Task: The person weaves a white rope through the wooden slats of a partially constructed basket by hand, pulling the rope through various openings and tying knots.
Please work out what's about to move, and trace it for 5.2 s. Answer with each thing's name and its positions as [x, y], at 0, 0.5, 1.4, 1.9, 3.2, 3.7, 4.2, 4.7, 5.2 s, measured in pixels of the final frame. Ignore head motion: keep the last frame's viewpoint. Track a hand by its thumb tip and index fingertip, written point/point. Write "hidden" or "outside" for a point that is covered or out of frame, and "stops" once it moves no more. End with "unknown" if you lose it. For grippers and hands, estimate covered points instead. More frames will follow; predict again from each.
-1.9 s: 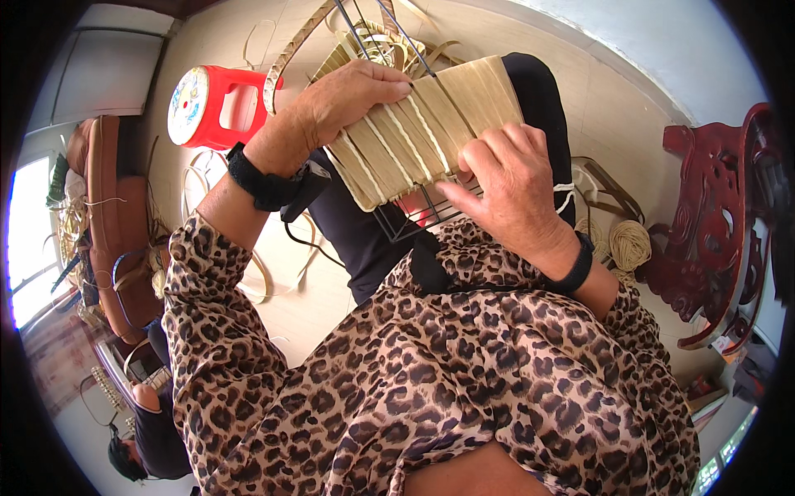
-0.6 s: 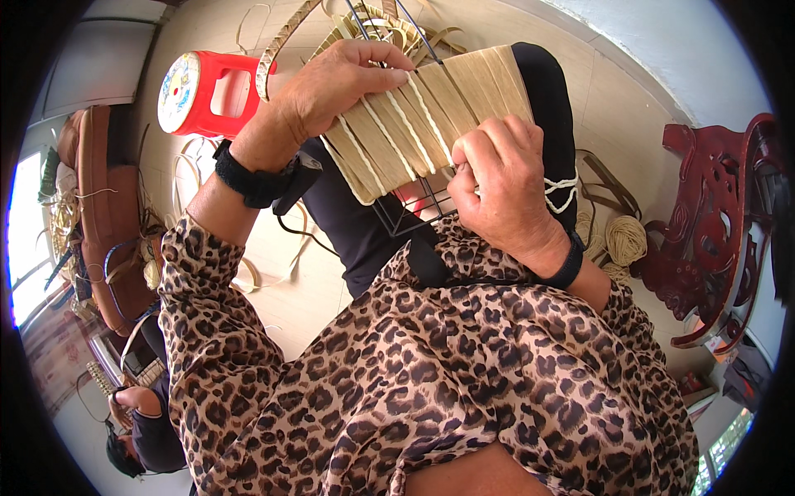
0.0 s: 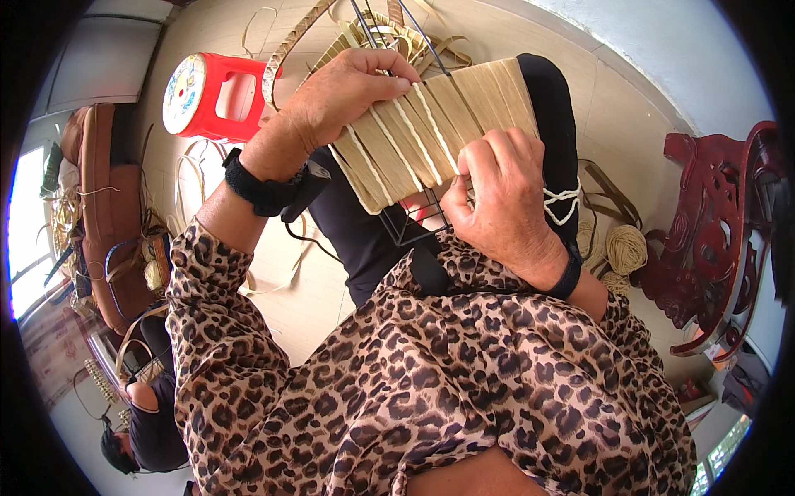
white twisted rope: [562, 202] [563, 204] [536, 243] [564, 267] [414, 52] [427, 54] [451, 51] [515, 58] [505, 64]
left hand: [414, 78]/[426, 74] [422, 78]/[424, 78] [414, 72]/[413, 78] [414, 71]/[413, 78] [400, 77]/[414, 71] [416, 67]/[428, 56] [427, 66]/[422, 66] [446, 81]/[435, 79] [435, 73]/[431, 84]
right hand: [472, 170]/[480, 159] [479, 169]/[485, 164] [552, 244]/[554, 232] [572, 285]/[576, 264] [396, 45]/[420, 42] [401, 54]/[407, 53] [399, 53]/[388, 45] [512, 43]/[498, 28] [518, 62]/[517, 51]

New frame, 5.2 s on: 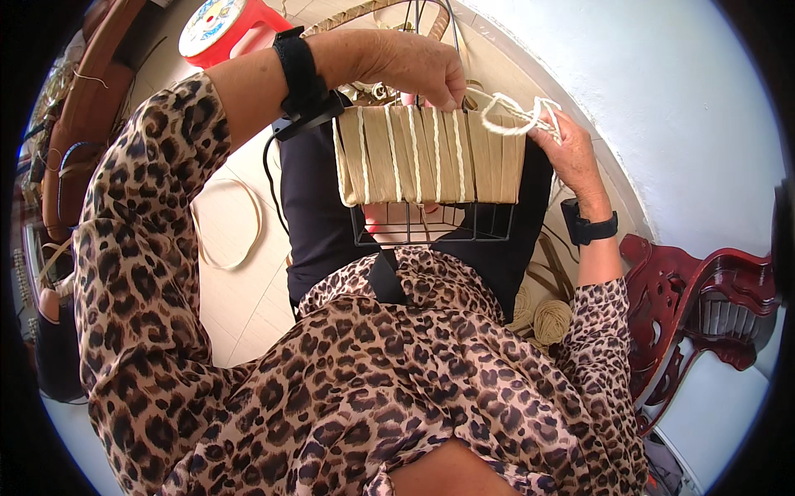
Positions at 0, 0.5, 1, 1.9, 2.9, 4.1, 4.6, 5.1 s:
wire-frame basket with tan slats: [430, 155] [433, 149] [436, 149] [441, 136] stops
white twisted rope: [524, 115] [518, 112] [529, 117] [551, 158] [549, 173] [556, 171] [554, 170] [549, 168]
left hand: [460, 97]/[450, 104] [460, 93]/[453, 95] [485, 118]/[487, 110] [460, 75]/[454, 79] [454, 79]/[447, 87] [471, 90]/[463, 95] [476, 88]/[472, 95] [475, 89]/[470, 97]
right hand: [535, 119]/[538, 108] [523, 98]/[519, 97] [490, 98]/[491, 92] [572, 135]/[563, 119] [570, 142]/[562, 126] [579, 145]/[573, 129] [577, 142]/[568, 120] [570, 135]/[565, 125]

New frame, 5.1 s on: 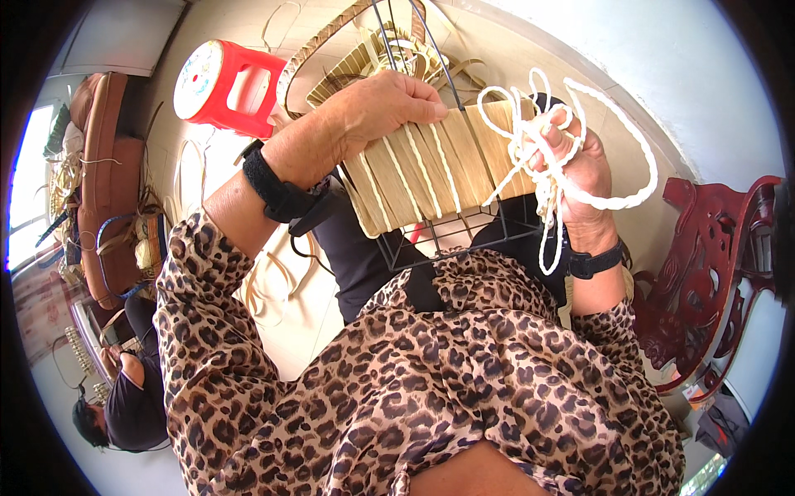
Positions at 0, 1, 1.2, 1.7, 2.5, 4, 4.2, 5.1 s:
wire-frame basket with tan slats: [437, 164] [444, 163] [442, 163] [439, 161] [444, 157] [460, 165] [462, 169] [458, 156]
white twisted rope: [547, 161] [554, 157] [554, 157] [555, 153] [557, 154] [545, 227] [540, 236] [544, 227]
left hand: [456, 104]/[455, 113] [442, 101]/[450, 108] [438, 94]/[456, 96] [415, 99]/[434, 98] [430, 94]/[448, 94] [440, 93]/[458, 93] [453, 101]/[475, 100] [457, 84]/[476, 84]
right hand: [557, 120]/[550, 111] [563, 121]/[551, 110] [561, 121]/[551, 107] [565, 118]/[554, 104] [575, 107]/[566, 101] [546, 203]/[540, 193] [540, 222]/[537, 211] [550, 204]/[543, 199]

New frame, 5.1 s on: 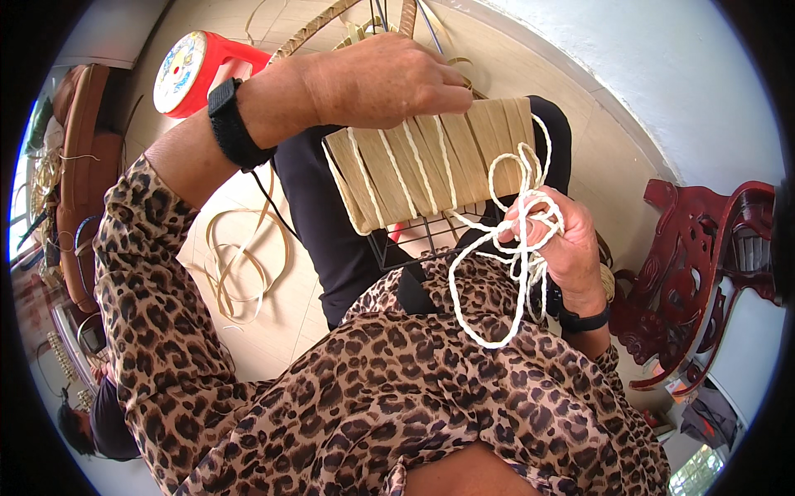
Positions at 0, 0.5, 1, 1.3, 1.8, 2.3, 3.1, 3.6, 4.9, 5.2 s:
wire-frame basket with tan slats: [430, 162] [422, 163] [423, 165] [418, 163] [414, 162] [413, 163] [428, 162] [430, 166] [422, 204] [427, 202]
white twisted rope: [519, 236] [541, 241] [530, 259] [529, 258] [524, 250] [519, 243] [536, 250] [541, 251] [528, 286] [530, 283]
left hand: [432, 87]/[452, 87] [428, 92]/[431, 85] [417, 96]/[422, 92] [423, 101]/[424, 93] [418, 102]/[430, 95] [406, 96]/[403, 93] [376, 108]/[383, 111] [364, 78]/[394, 115] [372, 153]/[396, 138] [382, 148]/[399, 133]
right hand: [526, 212]/[518, 207] [569, 214]/[552, 202] [556, 253]/[541, 235] [560, 248]/[539, 225] [549, 234]/[531, 226] [538, 220]/[527, 219] [567, 220]/[548, 218] [575, 225]/[555, 220] [555, 285]/[543, 283] [558, 279]/[545, 280]

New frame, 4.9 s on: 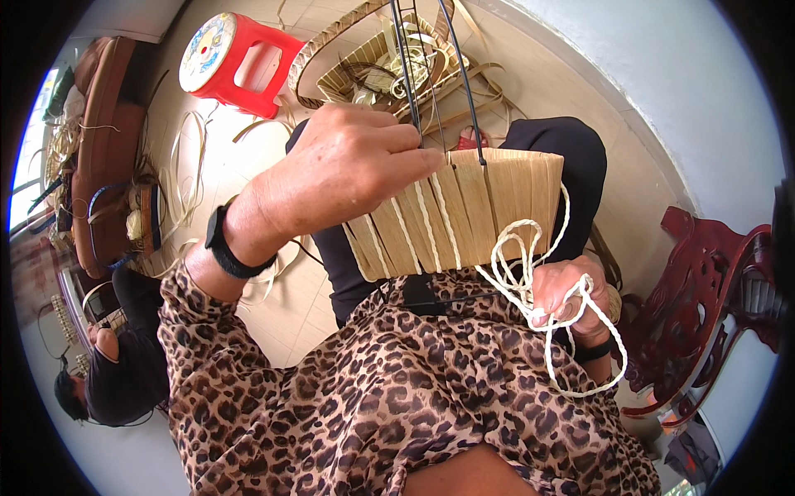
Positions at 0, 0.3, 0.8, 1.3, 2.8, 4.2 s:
wire-frame basket with tan slats: [455, 213] [459, 212] [460, 211] [456, 208] [440, 203] [444, 203]
white twisted rope: [544, 304] [547, 301] [546, 294] [544, 294] [532, 292] [533, 291]
left hand: [410, 157]/[437, 145] [420, 153]/[440, 140] [428, 148]/[444, 135] [441, 150]/[436, 148] [404, 110]/[428, 109] [438, 145]/[442, 142]
right hand: [570, 306]/[557, 302] [573, 301]/[560, 299] [573, 295]/[556, 290] [567, 297]/[551, 290] [557, 287]/[544, 282] [555, 289]/[542, 283]

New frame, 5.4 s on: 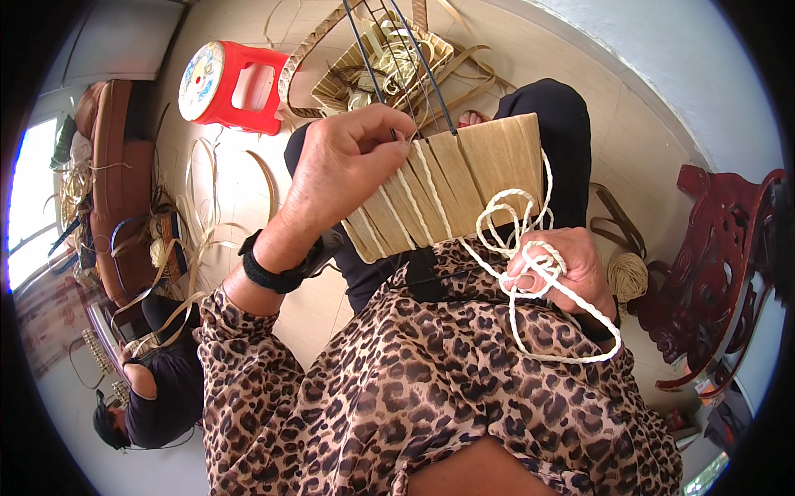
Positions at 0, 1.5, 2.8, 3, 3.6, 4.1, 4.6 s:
white twisted rope: [528, 265] [538, 265] [551, 258] stops
left hand: [412, 136]/[418, 125] [419, 143]/[432, 143] [433, 132]/[438, 132] [437, 136]/[440, 135] [435, 148]/[434, 145] [442, 136]/[444, 138] [445, 128]/[445, 129]
right hand: [517, 274]/[523, 258] [534, 278]/[535, 269] [555, 264]/[548, 255] [559, 258]/[549, 254] [562, 268]/[550, 257] stops

